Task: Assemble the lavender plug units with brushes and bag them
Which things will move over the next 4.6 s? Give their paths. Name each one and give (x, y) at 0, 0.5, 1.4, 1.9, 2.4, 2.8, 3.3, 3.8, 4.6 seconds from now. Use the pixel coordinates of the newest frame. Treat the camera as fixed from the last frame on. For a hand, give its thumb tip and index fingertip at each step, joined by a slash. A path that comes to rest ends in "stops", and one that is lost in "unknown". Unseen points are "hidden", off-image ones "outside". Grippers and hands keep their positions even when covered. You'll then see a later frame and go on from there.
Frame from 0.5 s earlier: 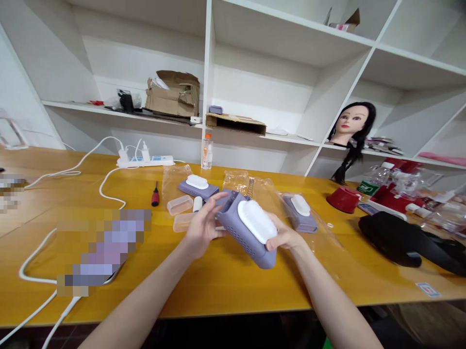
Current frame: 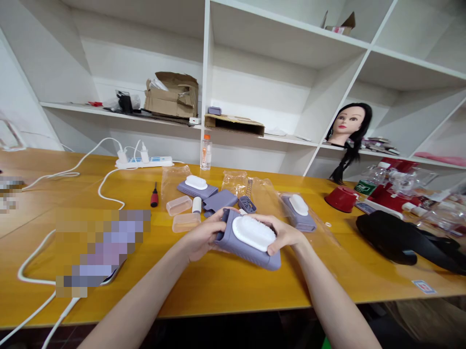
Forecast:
lavender unit with white brush: (248, 238) (236, 218) (227, 207) (223, 213) (218, 214) stops
left hand: (229, 230)/(238, 211) (223, 213)/(215, 198) (204, 194)/(222, 188) (206, 197)/(215, 193) (201, 192)/(221, 191) (198, 192)/(223, 192) (198, 192)/(224, 194) (199, 193)/(223, 196) (201, 190)/(226, 193)
right hand: (273, 256)/(244, 218) (259, 228)/(255, 191) (248, 225)/(249, 209) (230, 246)/(230, 232) (222, 246)/(229, 239) (221, 251)/(224, 240) (219, 251)/(224, 240) (218, 255)/(218, 235) (216, 254)/(218, 235)

